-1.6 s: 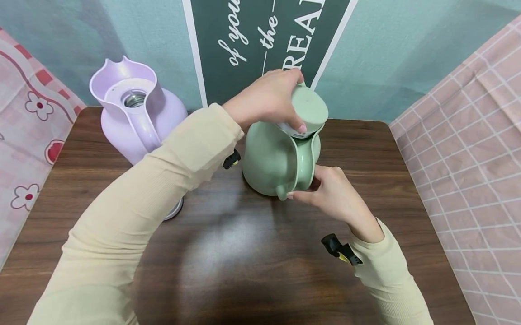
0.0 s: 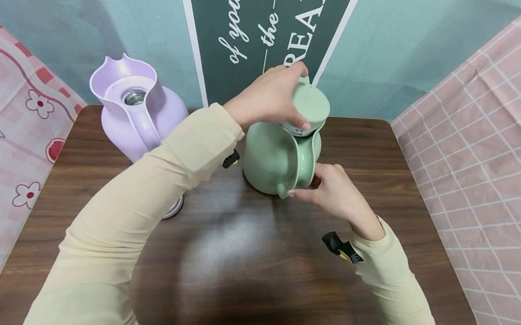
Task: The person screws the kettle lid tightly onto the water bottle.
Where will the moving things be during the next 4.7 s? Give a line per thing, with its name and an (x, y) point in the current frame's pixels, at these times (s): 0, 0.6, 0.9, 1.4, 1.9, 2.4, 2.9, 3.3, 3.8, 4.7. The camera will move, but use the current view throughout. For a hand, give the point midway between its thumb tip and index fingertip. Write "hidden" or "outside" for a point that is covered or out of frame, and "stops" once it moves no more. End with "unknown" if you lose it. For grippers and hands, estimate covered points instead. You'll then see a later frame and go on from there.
left hand: (313, 99) (307, 103) (311, 102) (300, 99) (283, 114) (294, 115) (281, 115) (294, 117) (283, 114) (289, 117)

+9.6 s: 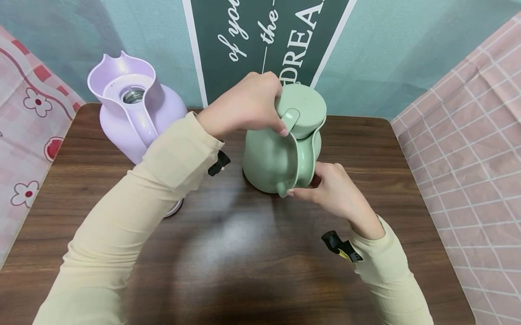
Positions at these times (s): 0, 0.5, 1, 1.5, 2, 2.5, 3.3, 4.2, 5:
left hand: (284, 123) (270, 111) (271, 91) (272, 100) (278, 111) (291, 114) (280, 111) (286, 113) (296, 115)

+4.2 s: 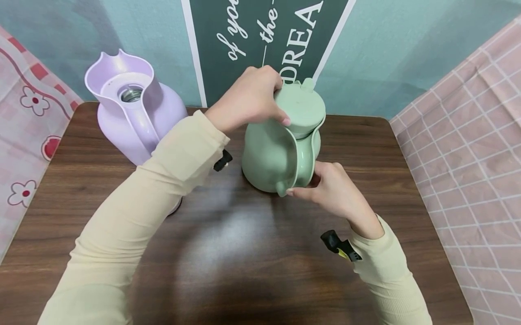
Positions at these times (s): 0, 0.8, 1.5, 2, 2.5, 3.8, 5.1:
left hand: (285, 113) (296, 115) (289, 113) (303, 111) (297, 111) (297, 110) (300, 102)

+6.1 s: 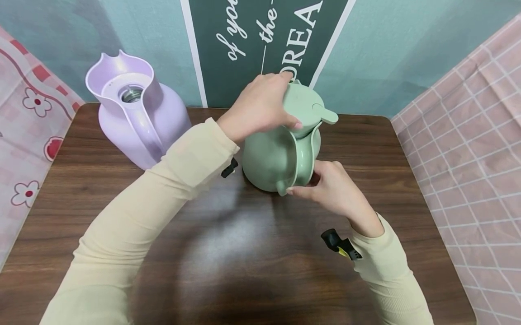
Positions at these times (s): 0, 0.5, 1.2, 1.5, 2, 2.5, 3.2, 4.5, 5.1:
left hand: (302, 101) (300, 103) (303, 106) stops

